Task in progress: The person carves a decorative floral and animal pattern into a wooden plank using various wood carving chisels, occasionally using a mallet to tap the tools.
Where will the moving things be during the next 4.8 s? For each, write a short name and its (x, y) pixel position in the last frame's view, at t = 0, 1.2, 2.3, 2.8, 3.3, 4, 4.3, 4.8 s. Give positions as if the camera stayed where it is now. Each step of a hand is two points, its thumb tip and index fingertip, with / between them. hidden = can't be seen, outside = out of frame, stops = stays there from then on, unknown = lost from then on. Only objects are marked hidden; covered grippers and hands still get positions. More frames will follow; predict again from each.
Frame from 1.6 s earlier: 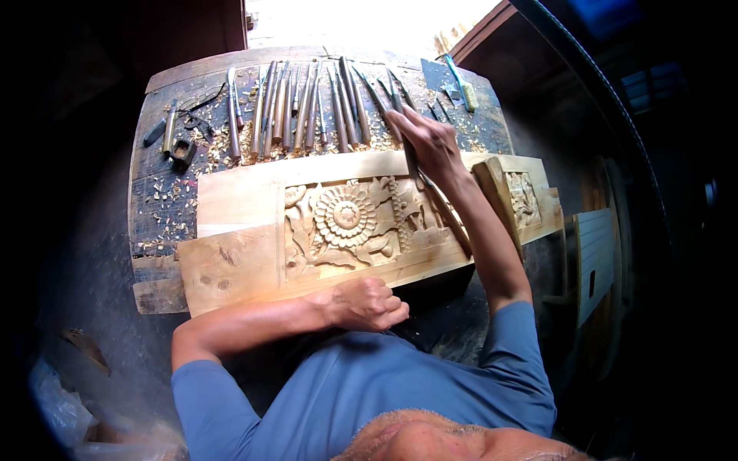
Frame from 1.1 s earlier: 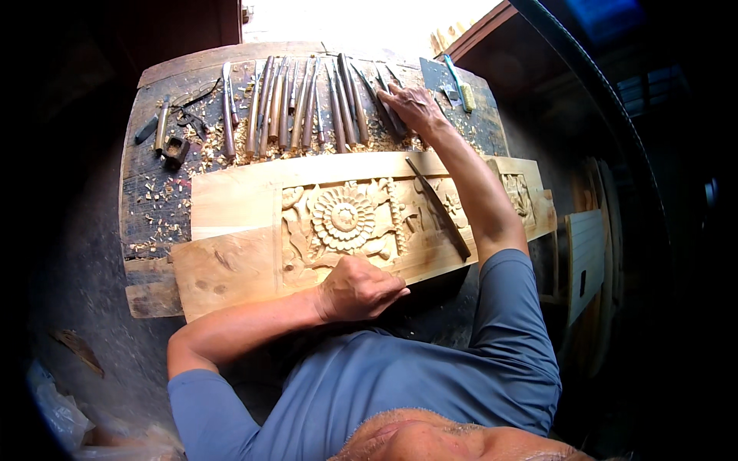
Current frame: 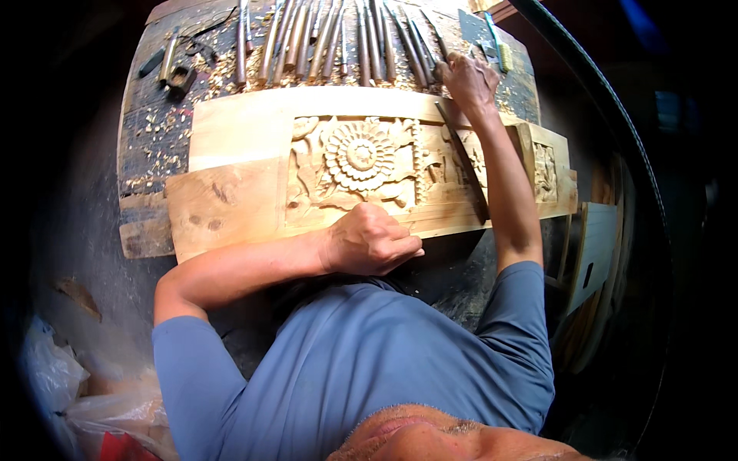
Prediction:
long wooden-handled chisel with narrow blade: (465, 161) (244, 43) (376, 263) (363, 246) (356, 228) (352, 213) (365, 202) (361, 210)
dark-handled carving chisel: (445, 53) (428, 70) stops
left hand: (412, 253)/(395, 249) (397, 283)/(394, 276) (345, 246)/(360, 222) (341, 235)/(346, 206) (328, 225)/(330, 193) (316, 215)/(317, 181) (330, 216)/(327, 180) (328, 216)/(324, 186)
right hand: (438, 66)/(448, 65) (230, 45)/(241, 46) (414, 284)/(389, 268) (373, 299)/(371, 255) (370, 252)/(362, 221) (350, 205)/(340, 197) (379, 204)/(369, 197) (362, 214)/(360, 204)

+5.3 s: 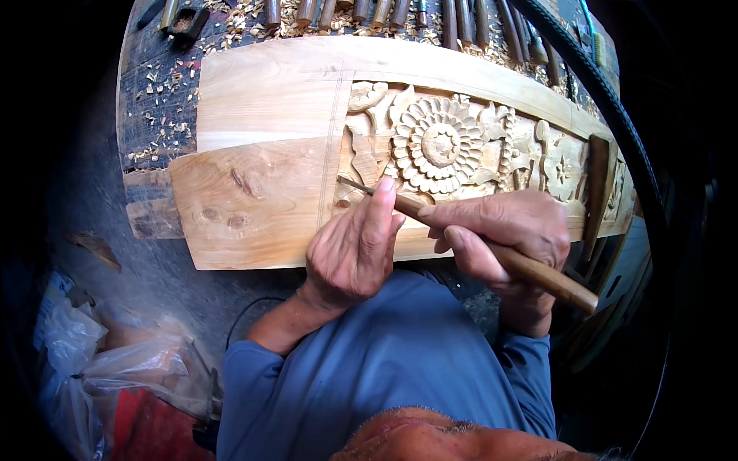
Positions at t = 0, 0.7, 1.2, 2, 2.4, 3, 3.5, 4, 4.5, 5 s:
long wooden-handled chisel with narrow blade: (447, 228) (443, 241) (442, 260) (420, 284) (426, 276) (436, 264) (416, 277) (405, 274) (399, 261) (401, 277)
left hand: (394, 216)/(388, 182) (399, 224)/(395, 196) (394, 238)/(395, 217) (413, 302)/(423, 308) (406, 301)/(416, 305) (396, 248)/(417, 226) (392, 241)/(415, 222) (389, 245)/(407, 225) (389, 241)/(402, 218) (393, 241)/(399, 226)
right hand: (449, 233)/(436, 211) (457, 253)/(441, 228) (458, 279)/(439, 250) (436, 298)/(424, 279) (437, 290)/(424, 269) (451, 300)/(448, 261) (420, 295)/(421, 272) (409, 293)/(411, 275) (404, 279)/(406, 264) (408, 294)/(409, 275)

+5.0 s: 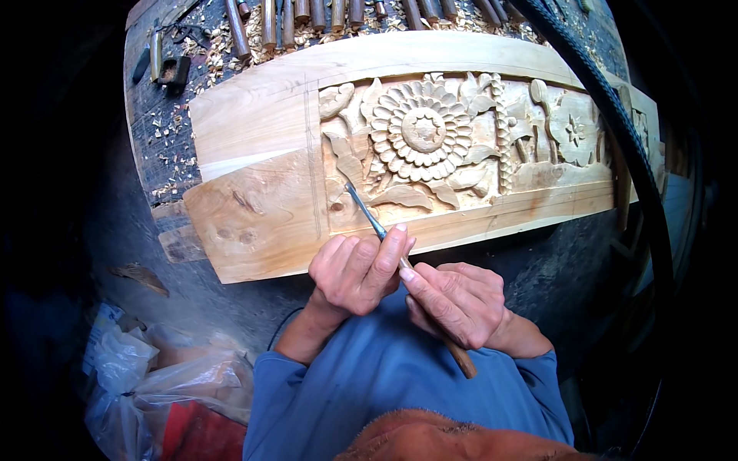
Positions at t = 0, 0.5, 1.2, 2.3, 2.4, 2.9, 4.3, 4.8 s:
long wooden-handled chisel with narrow blade: (408, 272) (407, 263) (414, 259) (433, 220) (435, 223) (439, 212) (440, 203) (445, 220)
left hand: (398, 236)/(397, 220) (391, 238)/(395, 216) (404, 236)/(399, 214) (388, 219)/(402, 179) (387, 218)/(401, 179) (390, 215)/(403, 172) (404, 206)/(399, 168) (403, 220)/(402, 191)
right hand: (419, 288)/(412, 269) (417, 278)/(412, 263) (425, 275)/(419, 259) (456, 253)/(434, 219) (467, 246)/(436, 215) (464, 228)/(440, 209) (466, 209)/(441, 196) (473, 223)/(444, 213)

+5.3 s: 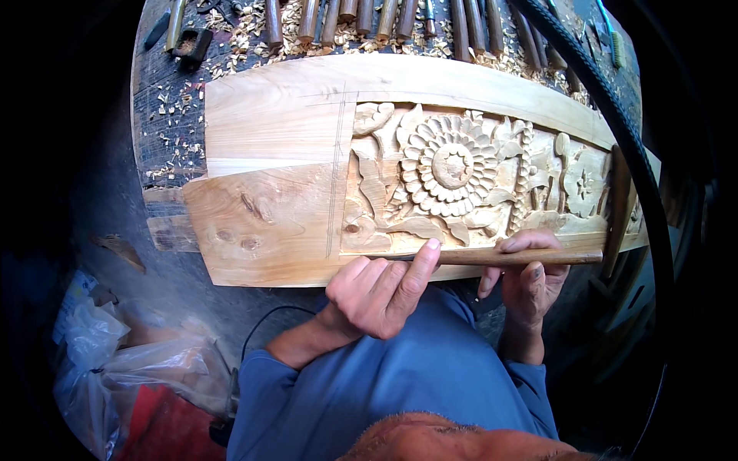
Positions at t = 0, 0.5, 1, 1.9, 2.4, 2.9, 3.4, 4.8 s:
long wooden-handled chisel with narrow blade: (473, 257) (537, 173) outside (413, 287) (374, 285) (363, 284) (345, 279) (369, 260)
left hand: (417, 259)/(430, 239) (319, 229)/(308, 217) (318, 221)/(310, 217) (381, 255)/(384, 235) (358, 251)/(373, 227) (358, 252)/(363, 222) (349, 251)/(356, 219) (356, 246)/(363, 215)
right hand: (533, 270)/(507, 244) (574, 207)/(563, 159) (174, 12)/(185, 2) (417, 298)/(429, 300) (353, 328)/(375, 288) (330, 324)/(359, 283) (307, 313)/(341, 279) (366, 291)/(371, 263)

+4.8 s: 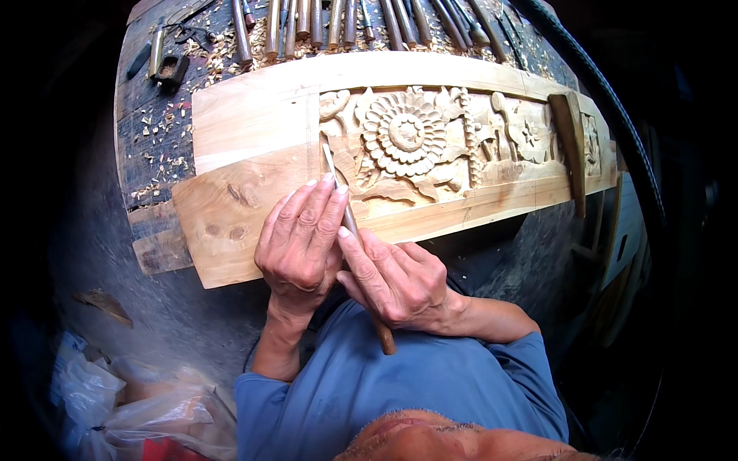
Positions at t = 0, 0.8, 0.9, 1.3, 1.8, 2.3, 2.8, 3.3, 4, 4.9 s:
long wooden-handled chisel with narrow blade: (352, 234) (376, 228) (401, 209) (406, 199) (396, 202) (394, 187) (400, 154) (398, 139) (415, 164) (315, 79)
left hand: (338, 220)/(339, 187) (353, 219)/(339, 177) (371, 216)/(348, 169) (383, 210)/(355, 165) (380, 206)/(349, 162) (383, 203)/(339, 150) (388, 203)/(342, 144) (385, 216)/(357, 177) (392, 213)/(376, 172) (318, 134)/(309, 104)
right hand: (355, 272)/(354, 240) (359, 293)/(379, 216) (391, 288)/(401, 199) (409, 209)/(404, 181) (404, 212)/(395, 187) (384, 181)/(386, 174) (381, 149)/(381, 141) (352, 140)/(362, 128) (376, 156)/(382, 144) outside/(204, 28)

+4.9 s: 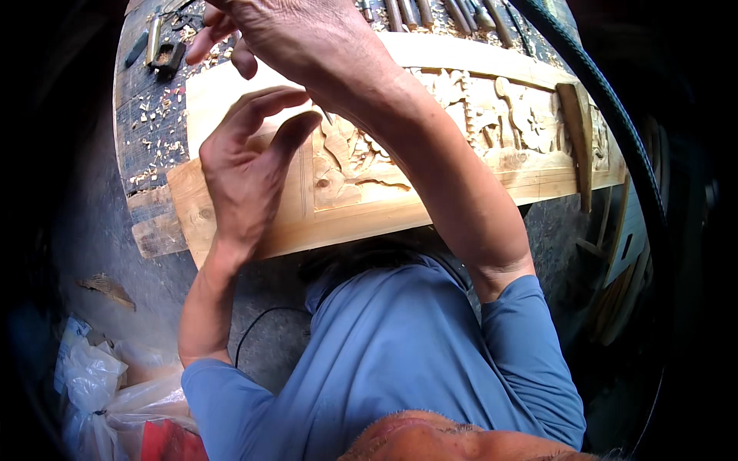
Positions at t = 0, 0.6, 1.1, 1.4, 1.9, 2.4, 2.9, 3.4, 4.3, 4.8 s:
long wooden-handled chisel with narrow blade: (297, 63) (270, 86) (273, 95) (278, 98) (277, 105) (280, 104) (283, 103) (287, 108) (284, 93) (322, 56)
left hand: (306, 119)/(297, 89) (296, 116)/(293, 103) (295, 116)/(283, 92) (298, 115)/(286, 93) (295, 117)/(280, 116) (298, 123)/(284, 118) (303, 123)/(288, 115) (303, 127)/(287, 121) (295, 121)/(289, 105) (288, 110)/(285, 98)
right hand: outside/(186, 21) outside/(185, 52) outside/(210, 65) outside/(219, 67) (201, 21)/(222, 74) (217, 15)/(231, 66) (234, 9)/(242, 61) (238, 10)/(243, 61) outside/(249, 42) outside/(301, 20)

